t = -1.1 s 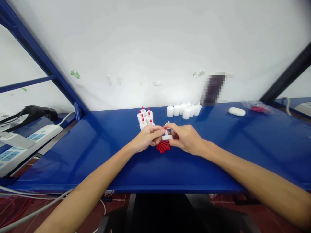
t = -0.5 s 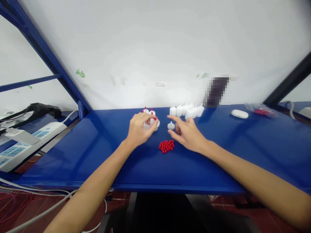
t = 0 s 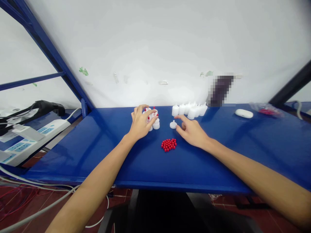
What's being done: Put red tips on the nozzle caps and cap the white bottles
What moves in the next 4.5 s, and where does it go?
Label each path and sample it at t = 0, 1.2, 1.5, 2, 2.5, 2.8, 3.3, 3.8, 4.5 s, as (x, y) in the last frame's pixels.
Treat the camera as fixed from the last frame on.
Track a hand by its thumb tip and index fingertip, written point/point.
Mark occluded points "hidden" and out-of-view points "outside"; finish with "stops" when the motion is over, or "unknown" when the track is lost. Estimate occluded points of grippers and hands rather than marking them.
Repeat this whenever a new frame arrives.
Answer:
white nozzle cap: (173, 125) (178, 123) (179, 122) (176, 125) (174, 134) (173, 135) (173, 138) (171, 137) (157, 132)
small red tip: hidden hidden hidden hidden (168, 127) (168, 128) (172, 131) (164, 129) (156, 127)
left hand: (156, 117)/(157, 112) (170, 135)/(175, 135) (173, 141)/(178, 141) (164, 136)/(169, 137) (169, 127)/(168, 127) (170, 128)/(168, 127) (174, 132)/(167, 126) (174, 131)/(170, 128) (157, 130)/(154, 128)
right hand: (177, 126)/(173, 119) (180, 125)/(172, 122) (180, 123)/(173, 121) (178, 126)/(172, 120) (176, 134)/(174, 135) (175, 136)/(168, 127) (174, 139)/(171, 133) (172, 138)/(169, 132) (202, 111)/(196, 102)

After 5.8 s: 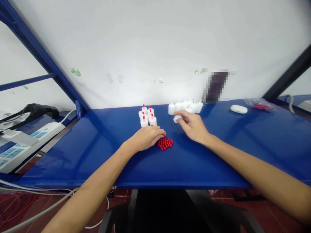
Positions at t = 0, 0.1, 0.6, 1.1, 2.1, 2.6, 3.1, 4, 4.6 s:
white nozzle cap: (177, 118) (176, 120) (171, 129) (169, 132) (170, 137) (156, 126) (153, 127) stops
small red tip: hidden hidden (163, 123) (165, 125) (168, 129) (155, 118) (152, 122) stops
white nozzle cap: hidden hidden hidden hidden hidden hidden (187, 111) (178, 116) (178, 120)
left hand: (162, 135)/(165, 137) (162, 135)/(164, 137) (164, 121)/(163, 124) (167, 122)/(165, 126) (170, 128)/(166, 136) (156, 121)/(154, 123) (153, 122)/(152, 122) (171, 146)/(173, 141) (161, 134)/(163, 137)
right hand: (178, 118)/(173, 116) (176, 121)/(171, 117) (172, 127)/(168, 126) (171, 131)/(166, 130) (170, 138)/(167, 131) (171, 127)/(168, 113) (183, 118)/(185, 107) (180, 120)/(174, 112) (180, 122)/(171, 118)

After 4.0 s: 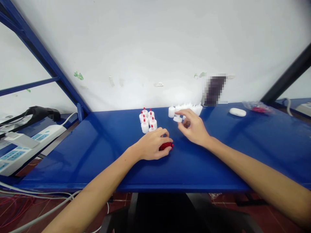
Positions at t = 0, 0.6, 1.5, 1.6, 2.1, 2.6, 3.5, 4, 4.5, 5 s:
white nozzle cap: (178, 119) (178, 123) (172, 134) (172, 134) (169, 135) (170, 137) (170, 139) (173, 138) (157, 123) (153, 127)
small red tip: hidden hidden (166, 127) (166, 128) (167, 127) (168, 129) (169, 130) (171, 130) (163, 119) (152, 121)
left hand: (171, 148)/(173, 143) (161, 137)/(163, 139) (167, 128)/(166, 128) (167, 128)/(165, 128) (169, 128)/(162, 124) (170, 130)/(158, 128) (173, 132)/(168, 141) (178, 140)/(177, 141) (163, 127)/(162, 121) (154, 123)/(153, 121)
right hand: (180, 123)/(174, 115) (180, 124)/(172, 121) (173, 135)/(172, 133) (173, 136)/(172, 133) (171, 136)/(164, 128) (173, 138)/(164, 130) (167, 139)/(164, 130) (167, 141)/(169, 133) (171, 131)/(168, 117) (185, 119)/(183, 115)

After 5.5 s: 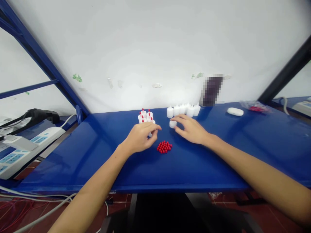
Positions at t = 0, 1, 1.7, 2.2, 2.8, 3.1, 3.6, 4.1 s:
white nozzle cap: (173, 122) (181, 120) (168, 135) (168, 138) (169, 141) (165, 135) (158, 136) (159, 133)
white nozzle cap: (173, 126) (172, 133) stops
left hand: (157, 132)/(162, 131) (164, 137)/(165, 138) (166, 127)/(164, 128) (168, 129)/(164, 123) (177, 145)/(173, 133) (171, 137)/(170, 119) (162, 143)/(161, 130) (163, 138)/(162, 126)
right hand: (176, 127)/(171, 120) (179, 121)/(175, 121) (172, 136)/(164, 136) (168, 139)/(165, 132) (168, 145)/(166, 137) (167, 137)/(162, 126) (176, 126)/(173, 122) (173, 128)/(171, 127)

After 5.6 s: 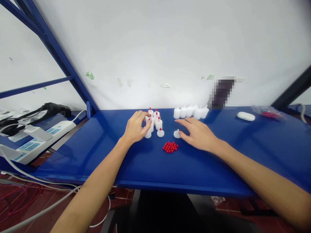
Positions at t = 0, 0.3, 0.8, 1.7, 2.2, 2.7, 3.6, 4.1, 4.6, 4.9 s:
white nozzle cap: (148, 135) hidden hidden (153, 157) (161, 155) (154, 152) (146, 152) (143, 147) (142, 142) (142, 135)
small red tip: hidden hidden hidden (154, 151) (156, 152) (154, 145) (147, 146) (145, 141) hidden hidden
white nozzle cap: (148, 132) hidden hidden (154, 148) (154, 148) (151, 145) (144, 144) (144, 138) (146, 141) (147, 136)
white nozzle cap: (149, 128) (152, 132) (157, 139) (159, 140) (159, 141) (158, 140) (151, 141) (150, 139) (154, 139) (152, 135)
small red tip: (150, 127) (155, 131) (163, 138) hidden hidden hidden hidden hidden hidden (156, 135)
left hand: (150, 121)/(150, 118) (155, 126)/(156, 129) (159, 129)/(159, 133) (152, 157)/(147, 143) (158, 158)/(154, 144) (154, 152)/(155, 146) (147, 151)/(149, 146) (142, 146)/(149, 138) (142, 140)/(149, 143) (142, 133)/(145, 130)
right hand: (180, 131)/(176, 122) (177, 133)/(176, 131) (176, 136)/(174, 132) (159, 146)/(158, 140) (160, 146)/(162, 144) (159, 145)/(157, 141) (152, 148)/(155, 144) (149, 144)/(154, 144) (154, 144)/(150, 138) (153, 138)/(150, 134)

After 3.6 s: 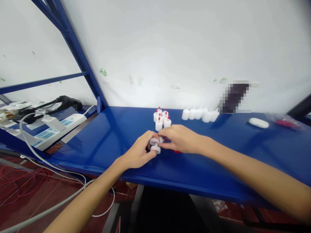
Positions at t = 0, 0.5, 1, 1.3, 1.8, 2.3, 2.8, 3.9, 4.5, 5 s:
white nozzle cap: (155, 150) (153, 144) (152, 140) (152, 132) (152, 132) (153, 136) (158, 133) hidden (158, 129) (158, 129)
white nozzle cap: (154, 141) (154, 136) (156, 138) (157, 133) (157, 132) (155, 132) (158, 130) hidden (158, 127) (158, 127)
white nozzle cap: (160, 139) (160, 137) (164, 137) (162, 133) (161, 131) (157, 129) (158, 127) stops
small red tip: hidden hidden hidden (167, 133) (169, 131) (160, 126) (159, 124) stops
left hand: (156, 148)/(158, 144) (152, 143)/(159, 136) (152, 138)/(158, 141) (152, 130)/(155, 127) (152, 128)/(153, 125) (148, 136)/(156, 134) (159, 133)/(154, 132) (172, 146)/(168, 145) (174, 134)/(170, 141) (175, 126)/(174, 132)
right hand: (160, 146)/(164, 143) (159, 142)/(163, 142) (164, 142)/(159, 136) (163, 137)/(160, 132) (167, 132)/(164, 129) (159, 129)/(155, 127) (184, 119)/(181, 120) (188, 137)/(189, 133) (184, 134)/(185, 137) (183, 133)/(180, 134)

